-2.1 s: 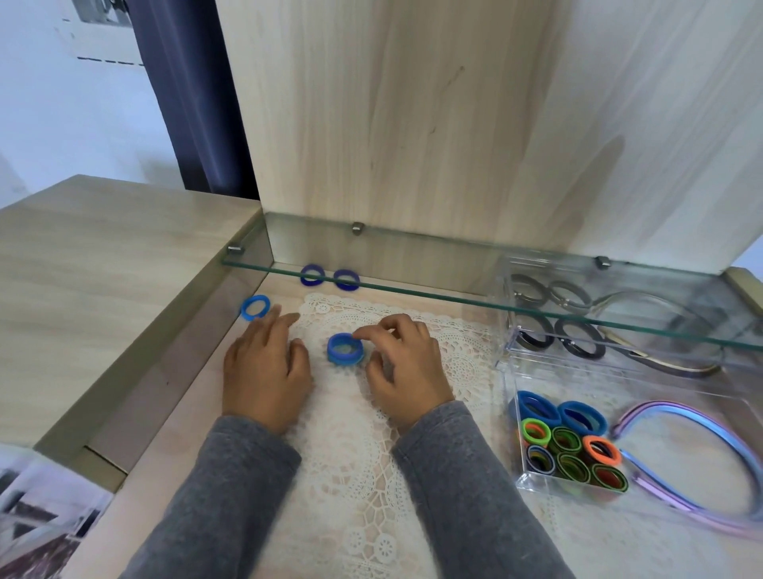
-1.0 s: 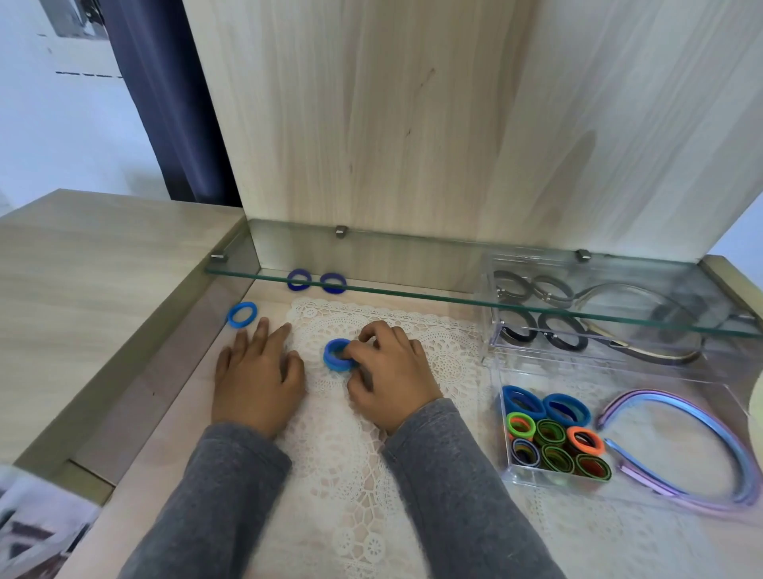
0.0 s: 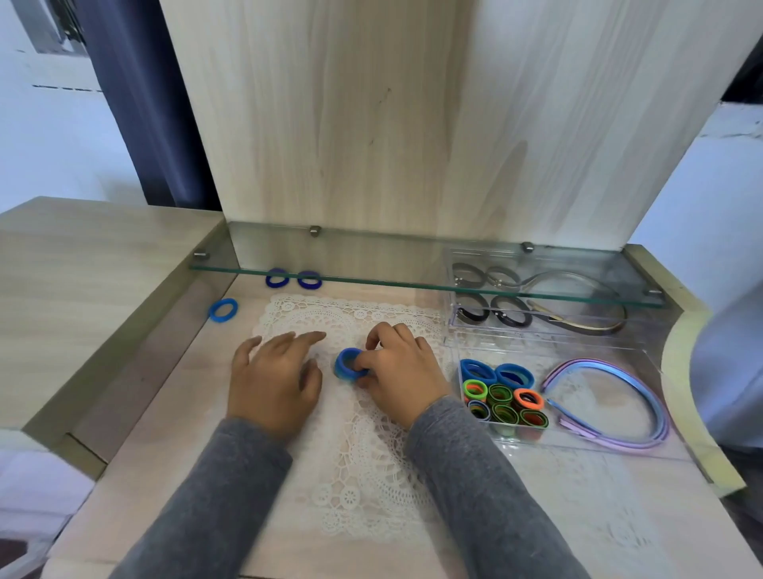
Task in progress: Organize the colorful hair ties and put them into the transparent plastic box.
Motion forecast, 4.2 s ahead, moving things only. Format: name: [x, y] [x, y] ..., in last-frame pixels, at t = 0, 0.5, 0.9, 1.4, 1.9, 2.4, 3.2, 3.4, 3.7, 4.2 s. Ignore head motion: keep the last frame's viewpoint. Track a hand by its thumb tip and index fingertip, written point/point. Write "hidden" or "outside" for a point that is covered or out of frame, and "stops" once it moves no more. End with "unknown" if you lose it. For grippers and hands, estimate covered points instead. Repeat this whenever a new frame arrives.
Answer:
stack of blue hair ties: [349, 364] [366, 368] [432, 347] [491, 340] [484, 343] [478, 348] stops
left hand: [309, 369]/[320, 343] [349, 379]/[366, 348] [400, 364]/[427, 329] [457, 361]/[486, 324] [447, 366]/[469, 357] [448, 373]/[471, 370] [448, 376]/[470, 371] [448, 376]/[470, 371] [438, 364]/[458, 352] [434, 360]/[452, 349]
right hand: [357, 370]/[347, 356] [374, 368]/[362, 359] [433, 356]/[424, 345] [511, 368]/[499, 357] [491, 338]/[476, 337] [496, 343]/[482, 334] [480, 336]/[459, 333] [478, 341]/[458, 337] [515, 341]/[507, 339] [498, 347]/[490, 330]

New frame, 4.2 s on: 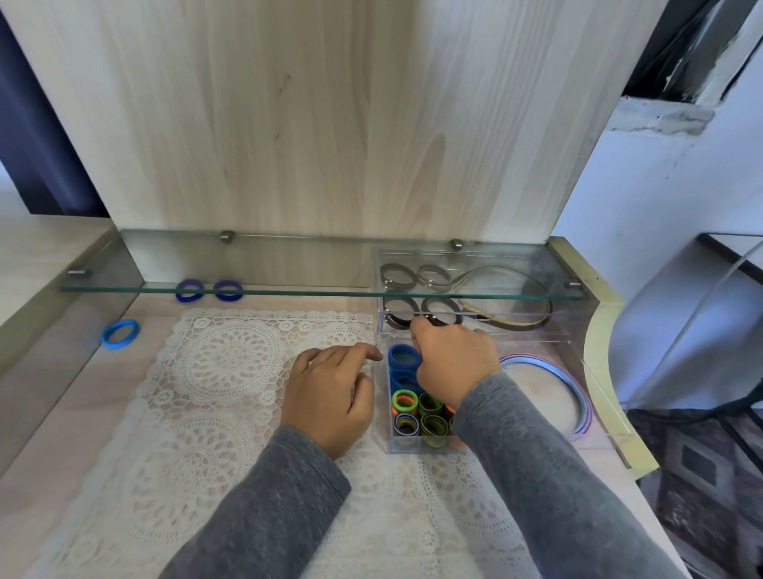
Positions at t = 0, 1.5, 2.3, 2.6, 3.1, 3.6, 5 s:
left hand: [360, 374]/[380, 359] [363, 387]/[386, 375] [383, 414]/[404, 403] [383, 417]/[401, 404] [386, 417]/[398, 406] [384, 415]/[399, 405] [168, 350]/[122, 326]
right hand: [426, 353]/[419, 334] [471, 365]/[457, 365] [454, 379]/[422, 385] [455, 380]/[427, 379] [448, 380]/[416, 388] [446, 384]/[413, 394] [246, 352]/[268, 315]

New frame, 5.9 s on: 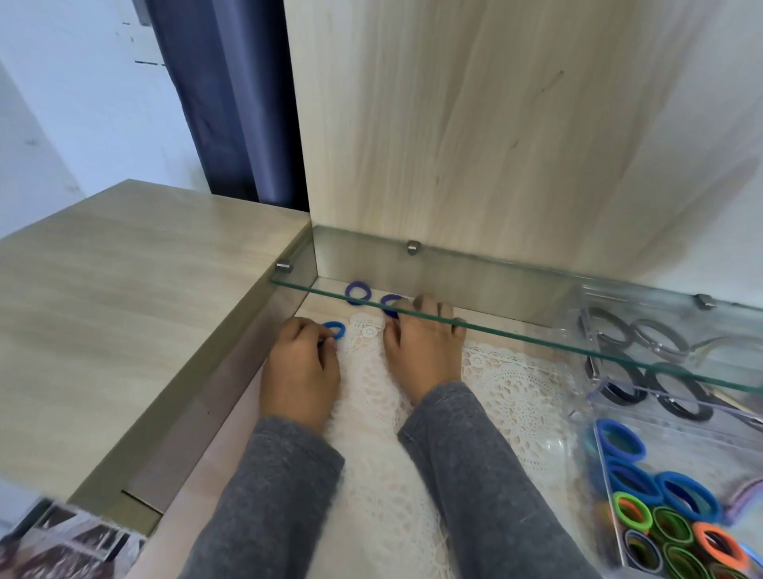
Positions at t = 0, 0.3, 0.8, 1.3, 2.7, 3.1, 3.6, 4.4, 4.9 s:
light blue hair tie: [331, 331] [367, 352] [384, 365] [384, 365] [384, 365] [384, 365] [384, 365] [386, 372] [420, 405]
dark blue hair tie: [393, 306] [396, 315] [390, 345] [381, 356] [386, 359] [386, 359] [386, 359] [386, 367] [419, 398]
dark blue hair tie: [358, 293] [358, 293] [358, 293] [358, 293] [386, 344] [387, 353] [384, 354] [386, 363] [418, 393]
left hand: [324, 340]/[328, 340] [358, 363]/[360, 359] [342, 347]/[359, 332] [351, 315]/[355, 293] [368, 360]/[373, 353] [368, 367]/[376, 358] [341, 346]/[349, 315] [346, 346]/[343, 308] [351, 352]/[359, 327]
right hand: [393, 319]/[396, 310] [409, 324]/[404, 320] [405, 357]/[400, 354] [391, 361]/[388, 357] [429, 350]/[440, 318] [430, 350]/[440, 319] [424, 364]/[403, 337] [403, 385]/[392, 365] [431, 406]/[415, 386]

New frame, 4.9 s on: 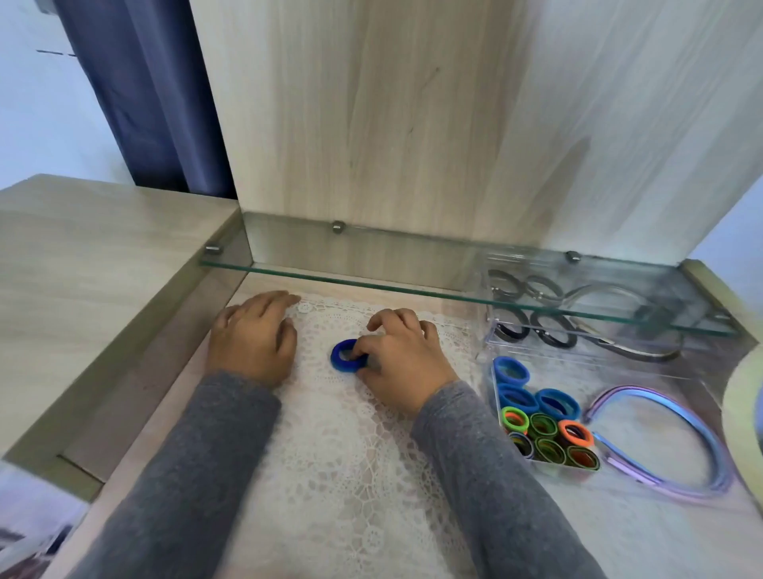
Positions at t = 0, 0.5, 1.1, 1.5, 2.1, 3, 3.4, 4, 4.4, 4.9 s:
light blue hair tie: [348, 361] [375, 379] [432, 384] [515, 384] [576, 380] [560, 387] [560, 387] hidden hidden hidden
dark blue hair tie: [348, 356] [374, 373] [431, 377] [512, 377] [578, 375] [554, 380] stops
dark blue hair tie: [348, 352] [374, 369] [431, 372] [513, 372] [582, 370] [558, 376] stops
left hand: [285, 323]/[293, 302] [337, 373]/[351, 346] [396, 398]/[428, 355] [471, 392]/[508, 353] [510, 399]/[549, 370] [500, 386]/[525, 371] [490, 377]/[508, 363] [490, 376]/[503, 362] [485, 385]/[504, 372] [486, 394]/[505, 379]
right hand: [359, 361]/[346, 347] [377, 378]/[366, 365] [430, 379]/[417, 363] [513, 385]/[501, 368] [585, 383]/[570, 366] [605, 381]/[587, 369] [580, 382]/[571, 368] [584, 385]/[569, 373] [590, 400]/[576, 394] [588, 398]/[574, 393]

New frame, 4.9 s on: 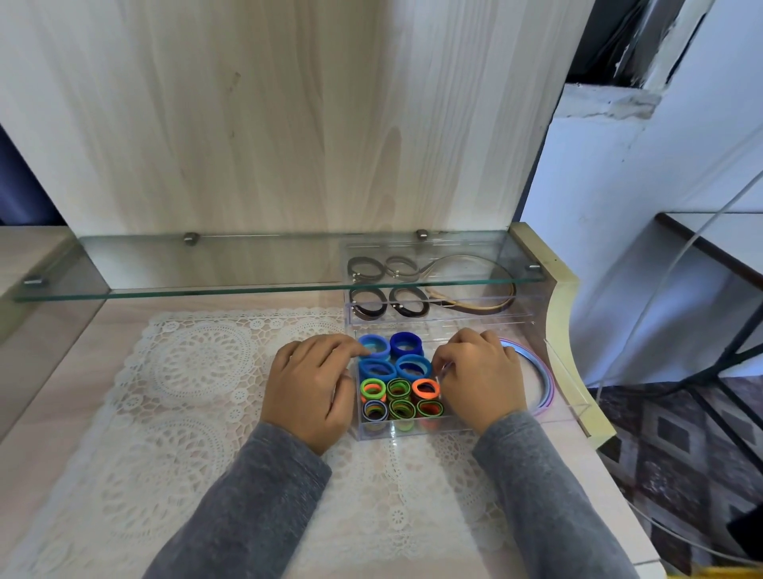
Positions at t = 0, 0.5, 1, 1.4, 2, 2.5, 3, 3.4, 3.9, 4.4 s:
left hand: [341, 373]/[363, 355] [372, 420]/[400, 392] [370, 403]/[393, 385] [356, 395]/[374, 375] [344, 393]/[361, 373] [348, 398]/[352, 371] [368, 420]/[352, 372] [374, 434]/[356, 379] [368, 432]/[354, 379] [366, 420]/[352, 371]
right hand: [437, 356]/[430, 355] [452, 372]/[439, 374] [435, 374]/[429, 371] [449, 383]/[442, 384] [435, 385]/[438, 375] [479, 379]/[468, 366] [519, 380]/[553, 352] [493, 421]/[570, 355] [490, 418]/[563, 348] [491, 412]/[561, 344]

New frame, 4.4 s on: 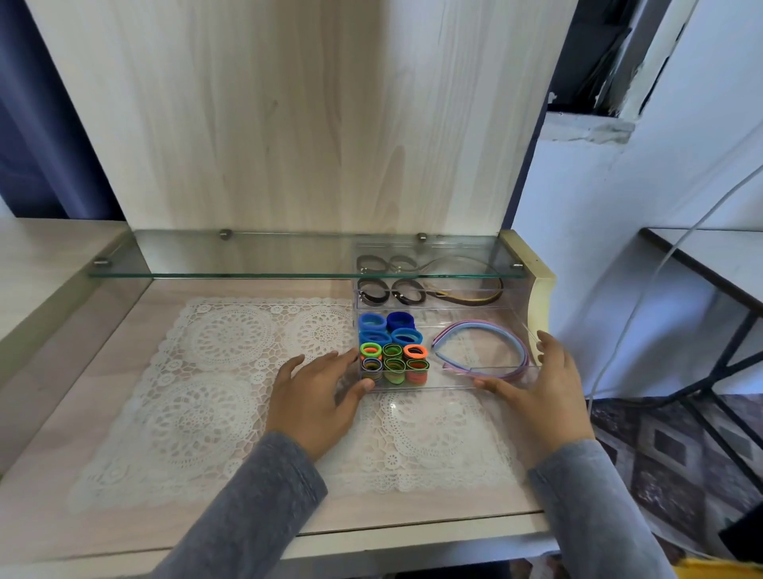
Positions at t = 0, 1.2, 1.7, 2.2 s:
transparent plastic drawer: [441, 350] [432, 324] [429, 304] [428, 303]
left hand: [368, 377]/[358, 345] [367, 341]/[353, 345] [364, 317]/[341, 285] [355, 312]/[351, 284]
right hand: [474, 380]/[537, 328] [452, 344]/[514, 332] [446, 325]/[500, 301] [429, 307]/[497, 299]

